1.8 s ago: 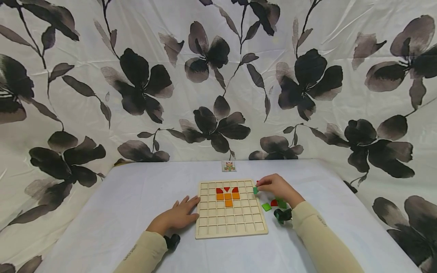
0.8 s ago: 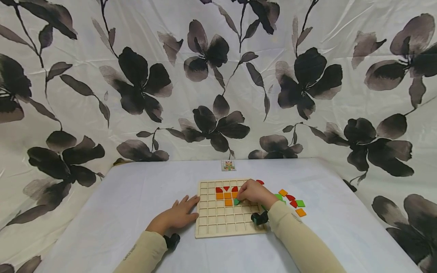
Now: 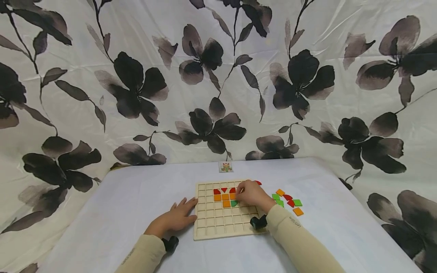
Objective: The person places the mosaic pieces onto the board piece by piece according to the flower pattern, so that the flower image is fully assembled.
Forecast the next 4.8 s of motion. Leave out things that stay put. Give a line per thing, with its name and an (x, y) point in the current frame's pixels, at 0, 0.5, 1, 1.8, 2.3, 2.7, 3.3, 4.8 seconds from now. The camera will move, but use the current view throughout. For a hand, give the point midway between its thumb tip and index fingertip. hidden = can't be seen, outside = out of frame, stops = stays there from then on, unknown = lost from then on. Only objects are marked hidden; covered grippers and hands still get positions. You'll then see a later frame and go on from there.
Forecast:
teal quarter-circle tile: hidden (278, 217) (275, 216) (248, 205) (219, 203) (217, 204) hidden (218, 204)
right hand: (231, 196) (261, 200) (270, 218) (238, 208) (213, 204) (211, 205) (213, 205) (255, 201)

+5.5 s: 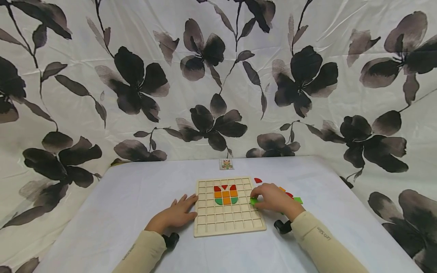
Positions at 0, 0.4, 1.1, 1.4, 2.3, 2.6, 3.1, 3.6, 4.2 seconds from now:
green square tile: (254, 201) (238, 205) (227, 209) stops
red quarter-circle tile: (289, 195) (289, 195) (289, 195) (289, 195) hidden hidden hidden (287, 194) (258, 196)
right hand: (246, 202) (230, 206) (221, 210) (221, 209) (263, 195) (273, 194) (276, 193) (279, 195) (250, 198)

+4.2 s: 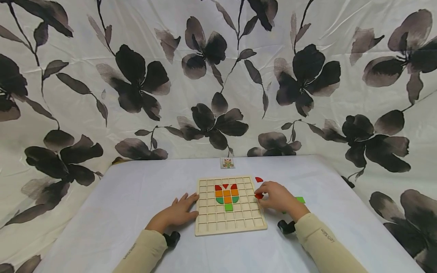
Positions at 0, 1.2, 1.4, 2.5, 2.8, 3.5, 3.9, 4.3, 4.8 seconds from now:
red quarter-circle tile: (259, 196) (237, 207) stops
red quarter-circle tile: (273, 199) (273, 199) (273, 199) (273, 199) (272, 199) (232, 195) (222, 202) (219, 208) (220, 208)
right hand: (251, 197) (230, 207) (231, 207) (264, 198) (263, 198) (226, 194) (214, 200) (212, 205) (218, 202)

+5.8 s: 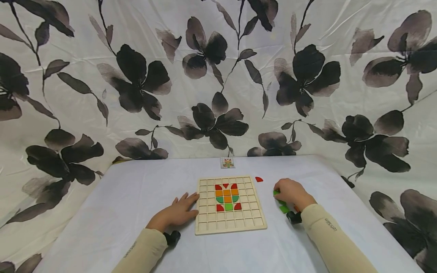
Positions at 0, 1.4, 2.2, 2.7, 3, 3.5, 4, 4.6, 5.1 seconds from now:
green square tile: (277, 193) (246, 206) stops
green square tile: (281, 202) (281, 202) (281, 202) (275, 200) (251, 196) (214, 208) stops
right hand: (268, 195) (237, 206) (271, 200) (268, 200) (243, 197) (207, 207) (205, 209) (241, 190) (276, 192)

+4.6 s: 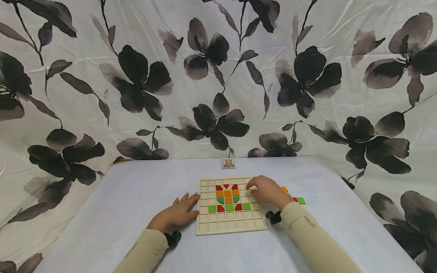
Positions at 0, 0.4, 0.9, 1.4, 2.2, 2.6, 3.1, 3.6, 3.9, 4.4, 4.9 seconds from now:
green square tile: (300, 200) (300, 200) (300, 200) (290, 194) (246, 205) (233, 216) stops
right hand: (241, 190) (277, 193) (293, 200) (282, 195) (238, 205) (227, 215) (223, 215) (237, 205) (256, 194) (275, 190) (274, 191)

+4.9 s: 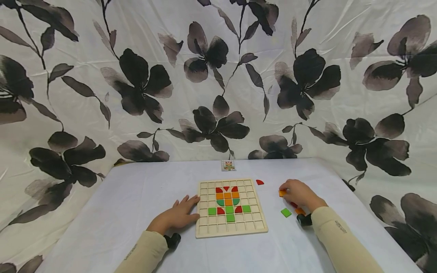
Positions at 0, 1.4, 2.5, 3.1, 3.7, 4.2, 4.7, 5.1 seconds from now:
orange square tile: (282, 193) (243, 218) (240, 217) (240, 217) (240, 217) (240, 217) (240, 217) hidden
orange square tile: (299, 211) (299, 211) (299, 211) (299, 211) (299, 211) (290, 207) (249, 211) (227, 218)
right hand: (274, 193) (235, 218) (244, 213) (289, 210) (292, 211) (281, 208) (240, 211) (219, 218)

